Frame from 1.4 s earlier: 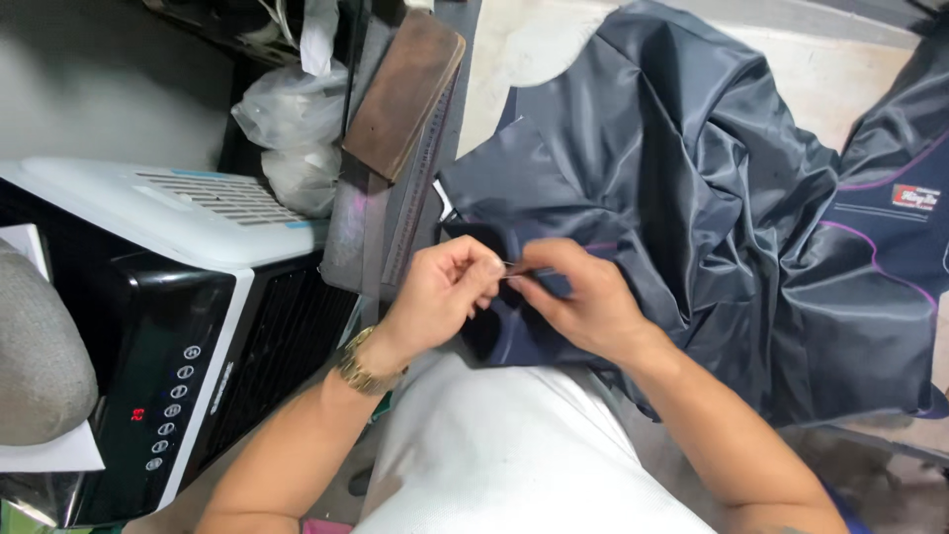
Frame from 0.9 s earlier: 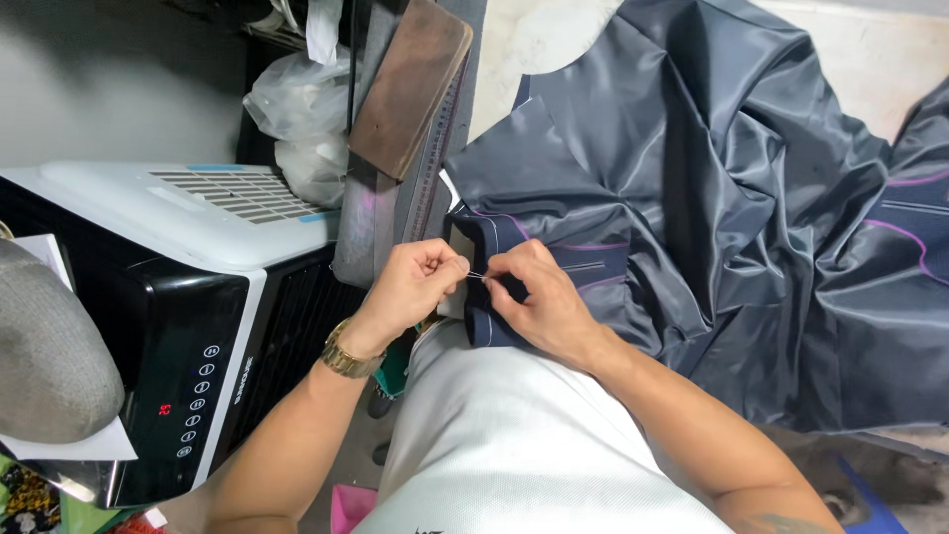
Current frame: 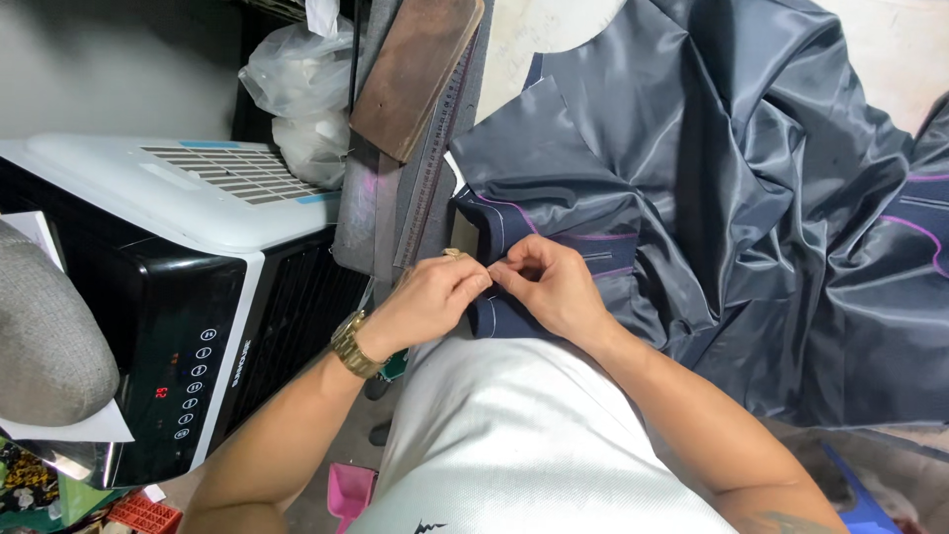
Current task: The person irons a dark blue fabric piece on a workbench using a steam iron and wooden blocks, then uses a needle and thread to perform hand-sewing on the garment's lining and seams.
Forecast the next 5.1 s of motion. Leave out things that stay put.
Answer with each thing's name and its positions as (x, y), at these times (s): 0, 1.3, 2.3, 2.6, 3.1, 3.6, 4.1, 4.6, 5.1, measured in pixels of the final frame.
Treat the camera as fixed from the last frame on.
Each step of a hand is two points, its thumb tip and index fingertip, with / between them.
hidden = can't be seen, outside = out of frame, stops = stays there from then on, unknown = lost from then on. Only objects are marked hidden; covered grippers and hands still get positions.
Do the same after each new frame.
left hand: (482, 275)/(485, 288) (487, 278)/(485, 283) (482, 273)/(472, 287) (485, 277)/(478, 286) (489, 280)/(476, 288) (479, 276)/(463, 291) (475, 277)/(461, 294) (472, 276)/(462, 291) (464, 272)/(465, 284)

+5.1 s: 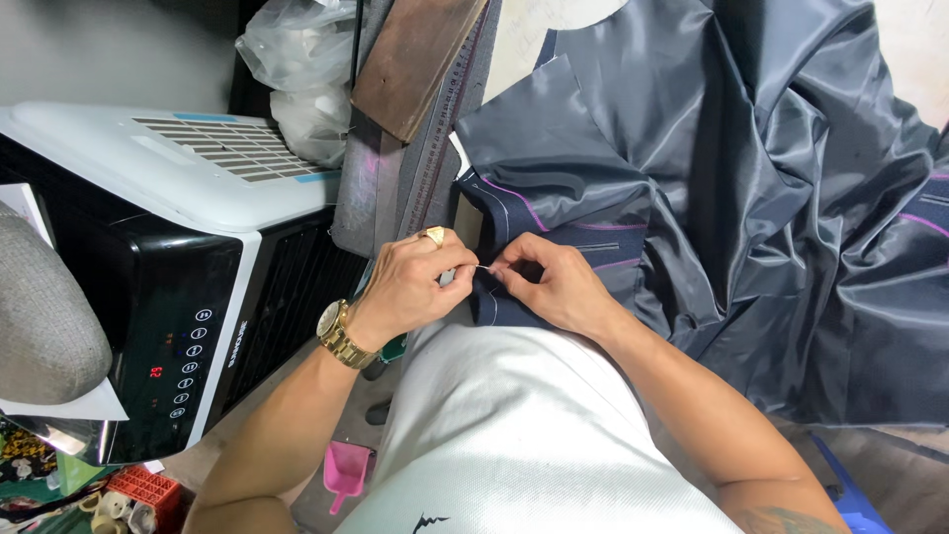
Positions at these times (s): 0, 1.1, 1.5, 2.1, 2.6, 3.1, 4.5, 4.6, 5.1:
dark blue jacket with satin lining: (709, 215) (703, 195) (691, 196) (692, 197) (702, 199) (701, 196) (759, 234) (757, 238) (773, 218)
left hand: (467, 260)/(468, 272) (491, 297)/(468, 265) (476, 300)/(462, 258) (463, 275)/(447, 234) (485, 240)/(489, 244) (480, 239)/(466, 210) (467, 260)/(465, 246) (458, 247)/(458, 229) (529, 124)/(546, 118)
right hand: (498, 275)/(497, 266) (476, 170)/(483, 136) (483, 129)/(498, 119) (505, 112)/(519, 95) (503, 125)/(522, 120) (504, 109)/(520, 100) (604, 152)/(622, 133) (606, 146)/(621, 127) (606, 110)/(610, 94)

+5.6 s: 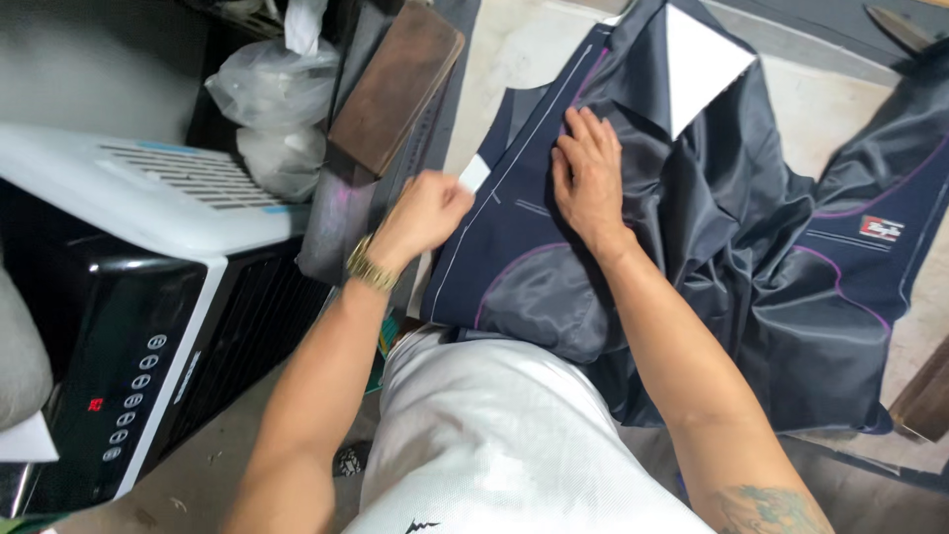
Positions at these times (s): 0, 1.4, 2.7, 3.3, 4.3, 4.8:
dark blue jacket with satin lining: (697, 245) (658, 250) (678, 241) (682, 244) (657, 249) (658, 241)
left hand: (468, 197)/(460, 212) (400, 300)/(395, 288) (438, 193)/(438, 200) (468, 156)/(465, 162) (401, 306)/(393, 331) (396, 309)/(388, 323)
right hand: (553, 150)/(556, 141) (546, 133)/(557, 102) (524, 168)/(534, 154) (525, 168)/(535, 154) (467, 205)/(469, 200) (493, 140)/(509, 140)

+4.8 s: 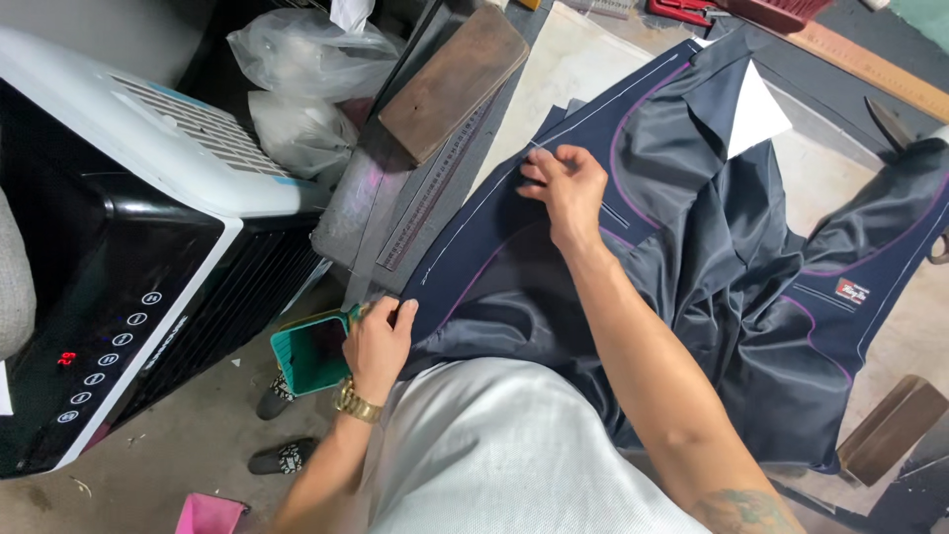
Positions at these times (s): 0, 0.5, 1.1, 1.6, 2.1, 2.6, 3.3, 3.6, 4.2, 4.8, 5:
dark blue jacket with satin lining: (675, 274) (695, 264) (716, 258) (729, 258) (737, 244) (733, 245) (733, 245) (733, 245) (739, 231) (711, 284) (706, 288)
red thread snips: (682, 10) (682, 10) (682, 10) (682, 10) (681, 13) (496, 164) (535, 158) (535, 148) (562, 118) stops
left hand: (411, 302)/(399, 315) (512, 233)/(504, 196) (553, 177)/(556, 139) (546, 165)/(556, 148) (541, 196)/(554, 185) (523, 165)/(524, 151) (543, 169)/(536, 142) (537, 160)/(534, 138) (538, 123)/(540, 98) (539, 235)/(562, 227) (533, 244)/(563, 232)
right hand: (540, 154)/(553, 157) (549, 172)/(562, 150) (612, 132)/(618, 121) (620, 110)/(626, 102) (676, 11)/outside (528, 212)/(526, 205) (565, 178)/(565, 177) (564, 179)/(564, 177) (520, 252)/(517, 252) (651, 382)/(647, 386) (643, 359)/(647, 354)

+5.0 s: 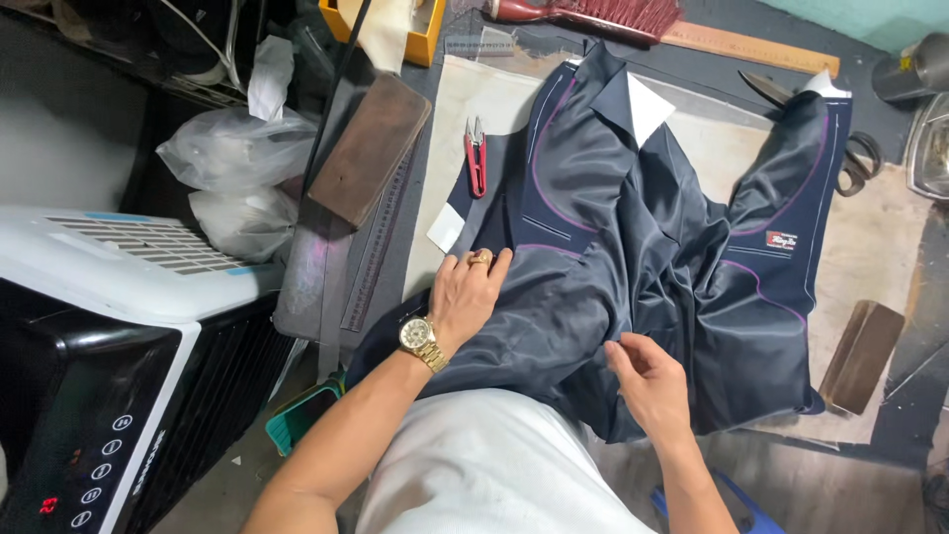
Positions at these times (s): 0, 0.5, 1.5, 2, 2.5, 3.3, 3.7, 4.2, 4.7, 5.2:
dark blue jacket with satin lining: (645, 267) (633, 264) (639, 278) (679, 264) (696, 181) (674, 188) (667, 187) (648, 234) (650, 228) (638, 226)
steam iron with black handle: (931, 148) (931, 148) (931, 148) (931, 148) (931, 148) (931, 148) (931, 148) (931, 148) (931, 148) outside
left hand: (481, 267)/(505, 249) (451, 168)/(445, 178) (569, 128)/(546, 117) (526, 56)/(499, 87) unknown
right hand: (609, 346)/(613, 341) (670, 373)/(673, 367) (855, 316)/(867, 316) (924, 257)/(943, 296) outside (714, 346)/(711, 334) (726, 321)/(734, 306) (821, 348)/(827, 357) outside outside

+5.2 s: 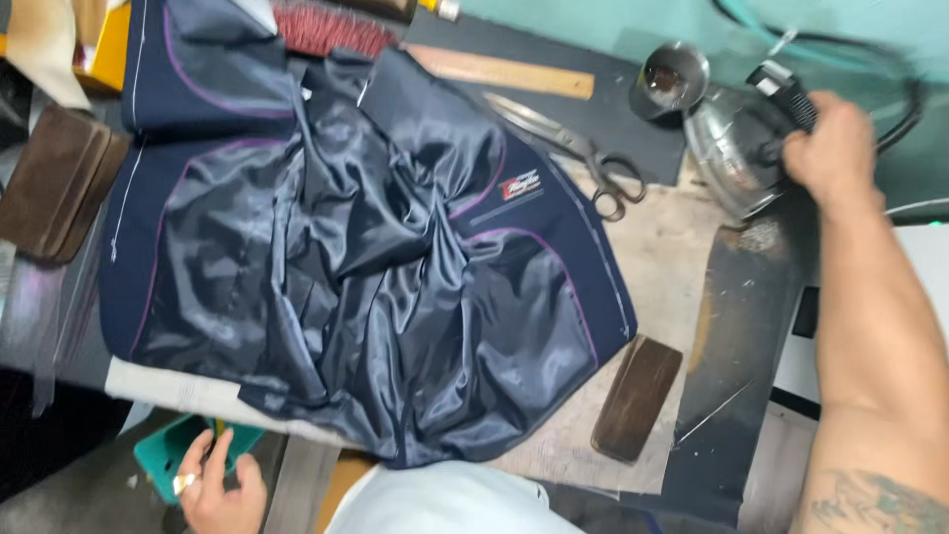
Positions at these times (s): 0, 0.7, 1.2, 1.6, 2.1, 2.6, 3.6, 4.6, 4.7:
dark blue jacket with satin lining: (371, 252) (371, 252) (374, 267) (387, 251) (376, 264) (376, 264) (376, 264) (384, 274) (376, 279)
large tailor's shears: (575, 148) (575, 148) (575, 148) (575, 148) (575, 148) (575, 148) (682, 295) (667, 320) (667, 320)
dark wooden pressing block: (638, 398) (638, 398) (638, 424) (651, 417) stops
left hand: (228, 460)/(225, 438) (196, 436)/(192, 416) (206, 413)/(234, 381) (115, 329)/(107, 313) (125, 316)/(120, 295) (201, 334)/(202, 315) (199, 276)/(192, 252) (315, 174)/(317, 161) (287, 210)/(292, 195)
right hand: (797, 141)/(795, 113) (646, 292)/(661, 286) (581, 407)/(589, 417) (595, 322)/(643, 322) (629, 345)/(641, 365) (659, 241)/(657, 231) (672, 299)/(682, 278) (460, 178)/(465, 172) (443, 225)/(445, 222)

